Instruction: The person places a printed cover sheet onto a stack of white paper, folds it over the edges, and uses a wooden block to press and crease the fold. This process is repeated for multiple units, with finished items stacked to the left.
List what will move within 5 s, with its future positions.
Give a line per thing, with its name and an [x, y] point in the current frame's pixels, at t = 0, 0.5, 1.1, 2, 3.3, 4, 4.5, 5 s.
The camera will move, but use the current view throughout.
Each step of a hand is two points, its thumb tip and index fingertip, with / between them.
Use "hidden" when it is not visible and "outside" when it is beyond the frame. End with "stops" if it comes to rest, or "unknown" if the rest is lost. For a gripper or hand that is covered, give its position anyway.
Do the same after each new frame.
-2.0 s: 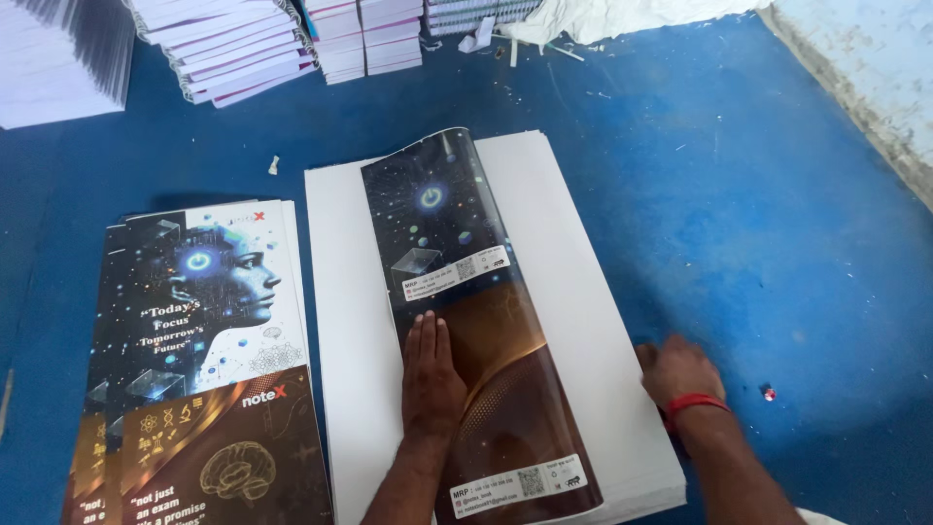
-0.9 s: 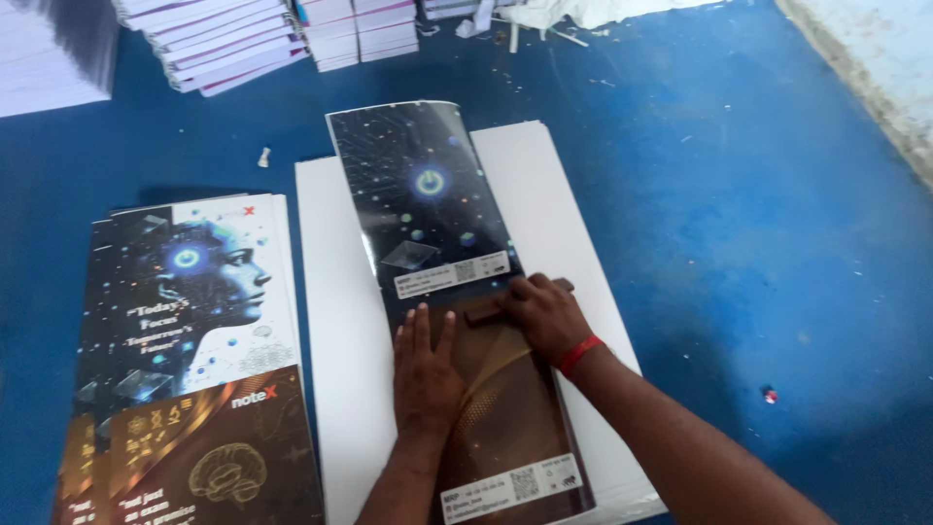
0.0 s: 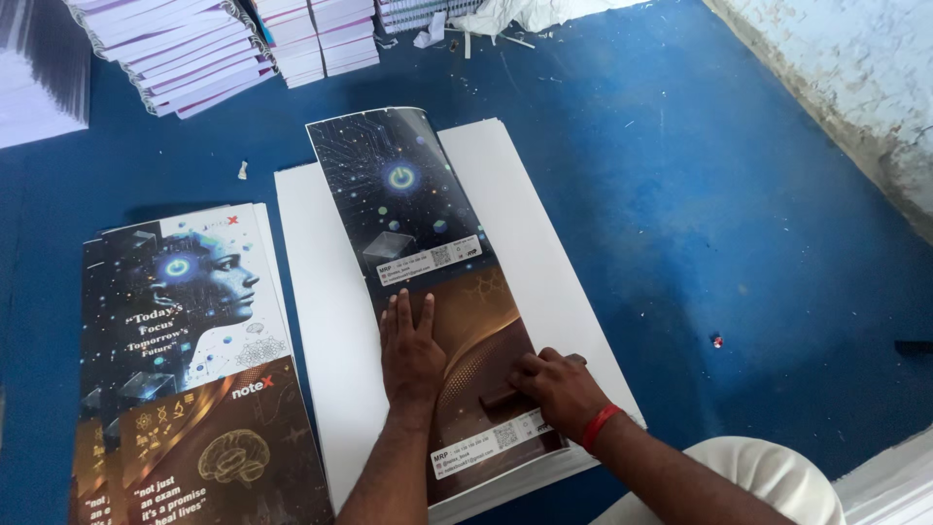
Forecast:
folded printed cover sheet with pages, dark blue and brown: [442, 289] [441, 286] [442, 288] [419, 318] [393, 337] stops
dark brown wooden block: [534, 384] [534, 393] [540, 409] [535, 425] [489, 379] [474, 347] [455, 301] [448, 265]
left hand: [420, 328]/[428, 294] [421, 332]/[427, 295] [420, 333]/[428, 297] [396, 365]/[409, 328] [371, 393]/[384, 349] stops
right hand: [537, 388]/[512, 382] [539, 403]/[515, 391] [544, 440]/[523, 412] [539, 428]/[526, 425] [492, 388]/[473, 369] [473, 351]/[458, 334] [457, 303]/[445, 294] [448, 267]/[439, 260]

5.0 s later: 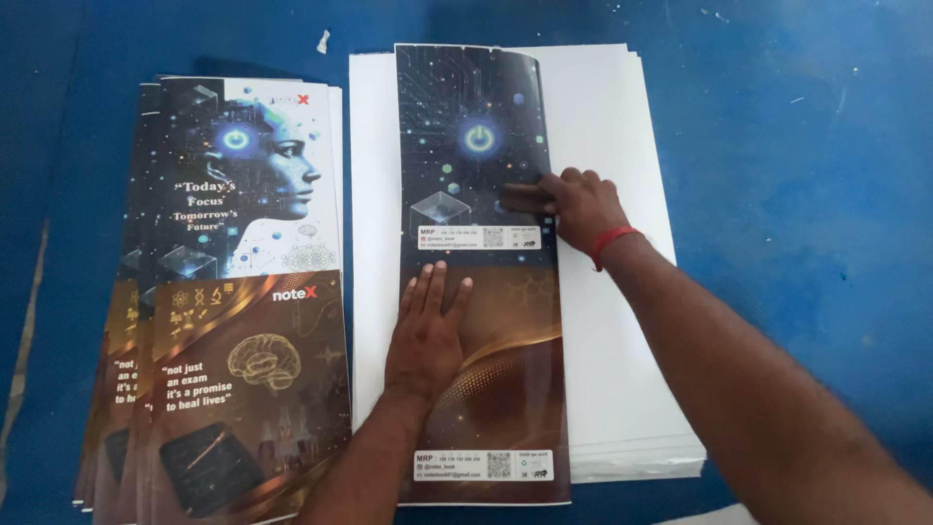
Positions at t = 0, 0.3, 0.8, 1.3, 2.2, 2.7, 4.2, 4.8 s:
dark brown wooden block: [554, 200] [548, 169] [544, 134] [538, 110] [538, 86] [554, 143] [552, 110] [550, 110]
right hand: [554, 202]/[546, 191] [546, 170]/[538, 159] [542, 134]/[539, 127] [539, 110]/[534, 97] [552, 100]/[532, 82] [565, 146]/[546, 131] [552, 119]/[546, 90] [550, 122]/[543, 92]

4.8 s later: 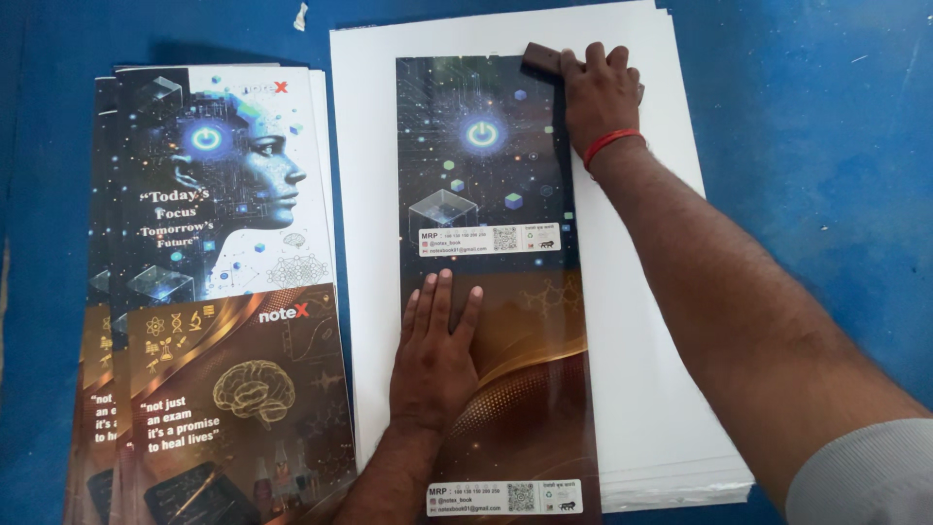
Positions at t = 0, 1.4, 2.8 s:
folded printed cover sheet with pages, dark blue and brown: hidden [491, 269] [492, 292]
dark brown wooden block: [580, 73] [582, 70] [592, 297]
right hand: [580, 88]/[572, 50] [582, 85]/[572, 50] [606, 305]/[580, 278]

